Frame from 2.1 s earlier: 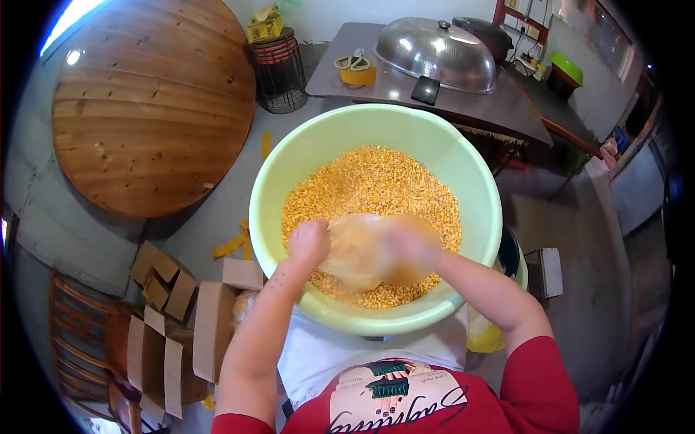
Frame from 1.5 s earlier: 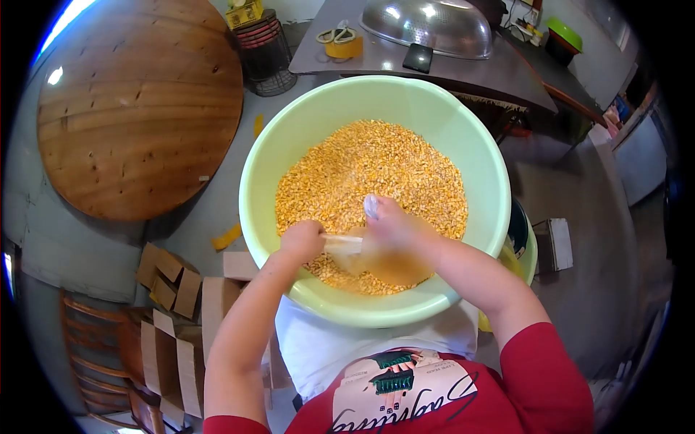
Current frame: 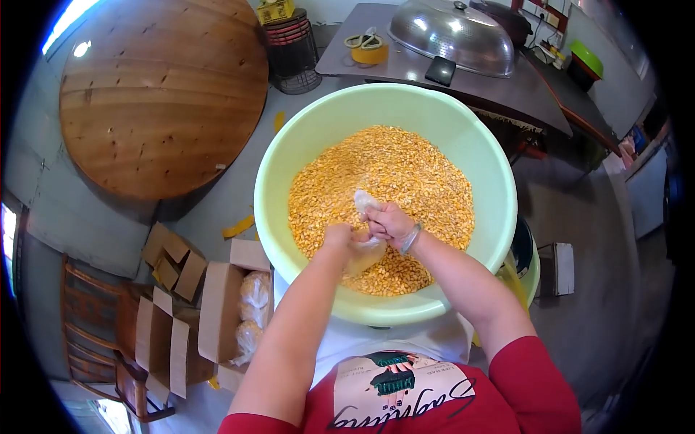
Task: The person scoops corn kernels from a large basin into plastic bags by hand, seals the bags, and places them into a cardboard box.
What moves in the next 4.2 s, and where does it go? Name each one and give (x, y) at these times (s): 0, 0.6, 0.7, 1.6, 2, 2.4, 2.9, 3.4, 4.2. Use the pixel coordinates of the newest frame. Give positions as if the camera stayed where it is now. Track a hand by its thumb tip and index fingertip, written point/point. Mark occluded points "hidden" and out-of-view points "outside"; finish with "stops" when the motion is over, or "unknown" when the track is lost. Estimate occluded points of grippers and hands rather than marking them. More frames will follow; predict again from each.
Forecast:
left hand: (351, 224)/(357, 228) (359, 227)/(357, 225) (366, 235)/(366, 228) (378, 229)/(362, 211) (365, 232)/(364, 227) (380, 235)/(371, 234) (362, 221)/(364, 220) (364, 230)/(360, 229) (355, 215)/(357, 216)
right hand: (368, 210)/(362, 218) (352, 252)/(349, 240) (351, 250)/(347, 239) (370, 202)/(363, 209) (370, 206)/(364, 213) (367, 211)/(368, 222) (368, 219)/(364, 223) (366, 227)/(363, 227) (363, 234)/(353, 227)

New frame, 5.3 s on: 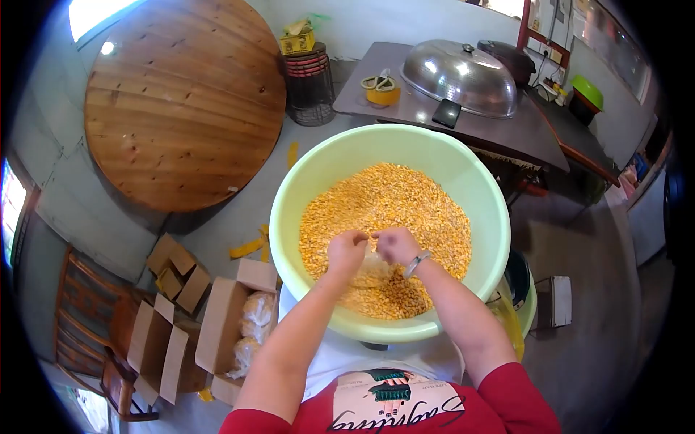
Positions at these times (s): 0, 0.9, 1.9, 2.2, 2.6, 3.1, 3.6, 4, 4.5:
clear plastic bag of corn: (371, 268) (391, 259) (248, 248) (213, 341) (244, 373) (256, 371) (244, 371) stops
left hand: (365, 242)/(364, 239) (377, 266)/(374, 262) (231, 236)/(233, 232) (200, 328)/(200, 326) (233, 370)/(232, 369) (255, 374)/(251, 374) (244, 376)/(240, 371) (248, 371)/(246, 370) (256, 324)/(251, 312)
right hand: (377, 243)/(373, 243) (394, 232)/(390, 236) (412, 264)/(408, 256) (413, 265)/(408, 260) (409, 270)/(404, 265) (406, 274)/(402, 269) (406, 276)/(402, 273) (407, 278)/(403, 274) (404, 283)/(400, 280)

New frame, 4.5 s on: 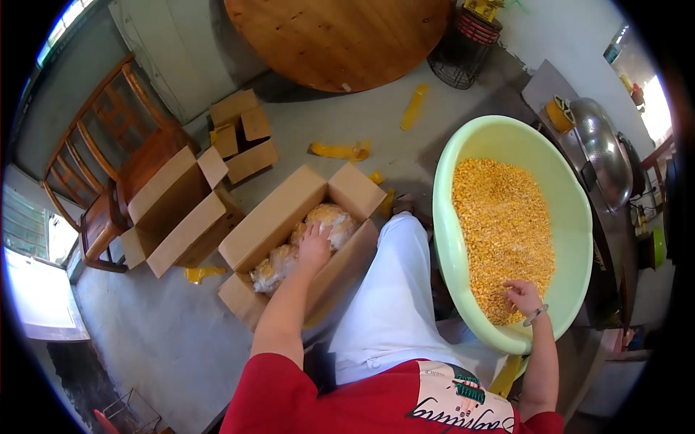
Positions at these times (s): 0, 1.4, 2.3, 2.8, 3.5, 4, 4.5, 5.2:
clear plastic bag: hidden hidden hidden hidden hidden (484, 369) (506, 370) (533, 269)
left hand: (328, 243)/(329, 228) (309, 265)/(303, 261) (506, 313)/(502, 299) (508, 313)/(507, 298) (519, 331)/(521, 321) (519, 331)/(520, 323) (521, 334)/(522, 324) (541, 267)/(534, 265)
right hand: (509, 293)/(505, 287) (505, 293)/(501, 287) (521, 286)/(521, 265) (553, 363)/(552, 361) (472, 369)/(467, 369) (471, 373)/(471, 372) (522, 374)/(521, 371) (546, 253)/(545, 248)

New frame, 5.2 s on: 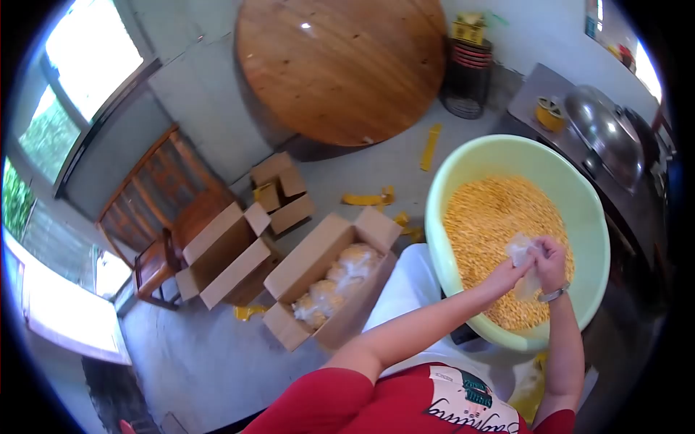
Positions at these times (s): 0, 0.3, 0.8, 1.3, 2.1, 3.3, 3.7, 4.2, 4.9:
clear plastic bag: (525, 264) (494, 250) (515, 246) (517, 266) (513, 251) (500, 250) (498, 257) (496, 266) (505, 253)
left hand: (528, 259)/(527, 261) (491, 227)/(497, 240) (497, 231)/(499, 236) (514, 230)/(506, 204) (496, 219)/(499, 224) (489, 218)/(494, 223) (481, 213)/(485, 221) (482, 257)/(480, 251) (476, 250)/(474, 246)
right hand: (535, 246)/(534, 242) (501, 250)/(501, 251) (547, 234)/(544, 232) (545, 238)/(541, 234) (539, 230)/(535, 233) (513, 254)/(512, 253) (523, 255)/(520, 241) (523, 244)/(518, 236) (520, 255)/(517, 245)

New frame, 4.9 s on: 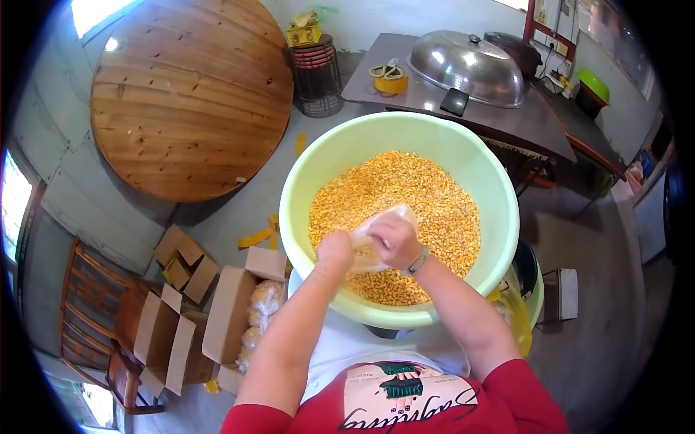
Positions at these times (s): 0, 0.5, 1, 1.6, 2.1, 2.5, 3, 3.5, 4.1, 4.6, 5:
clear plastic bag: (371, 241) (371, 244) (376, 245) (384, 249) (383, 249) (385, 249) stops
left hand: (346, 249)/(344, 245) (352, 241)/(342, 240) (354, 253)/(350, 244) (358, 247)/(352, 244) (360, 250)/(357, 248) stops
right hand: (381, 239)/(371, 232) (390, 249)/(380, 225) (385, 241)/(385, 223) (419, 217)/(417, 207) (415, 231)/(424, 232) (430, 220)/(434, 230) (386, 214)/(391, 224) (396, 239)/(390, 236) (426, 235)/(433, 233) (423, 233)/(429, 237) (391, 228)/(393, 237)

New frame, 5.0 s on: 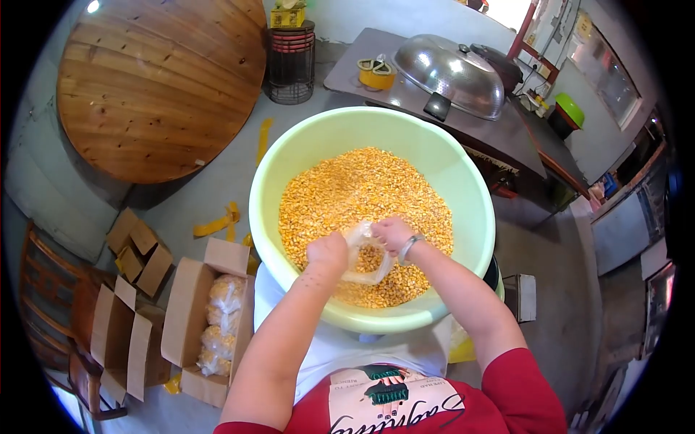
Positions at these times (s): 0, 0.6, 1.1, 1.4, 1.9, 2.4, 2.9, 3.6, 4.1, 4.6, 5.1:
left hand: (341, 252)/(336, 247) (336, 257)/(332, 253) (336, 256)/(333, 255) (337, 259)/(331, 257) (327, 259)/(323, 257) (324, 263)/(324, 260) (326, 260)/(325, 258) (327, 255)/(326, 254) (328, 256)/(326, 256) stops
right hand: (372, 228)/(373, 237) (361, 252)/(350, 251) (397, 243)/(404, 240) (393, 237)/(399, 241) (354, 251)/(357, 259) (348, 254)/(342, 255) (380, 220)/(371, 219) (382, 228)/(388, 230) (386, 216)/(387, 226) (353, 239)/(351, 242) (387, 227)/(378, 227)

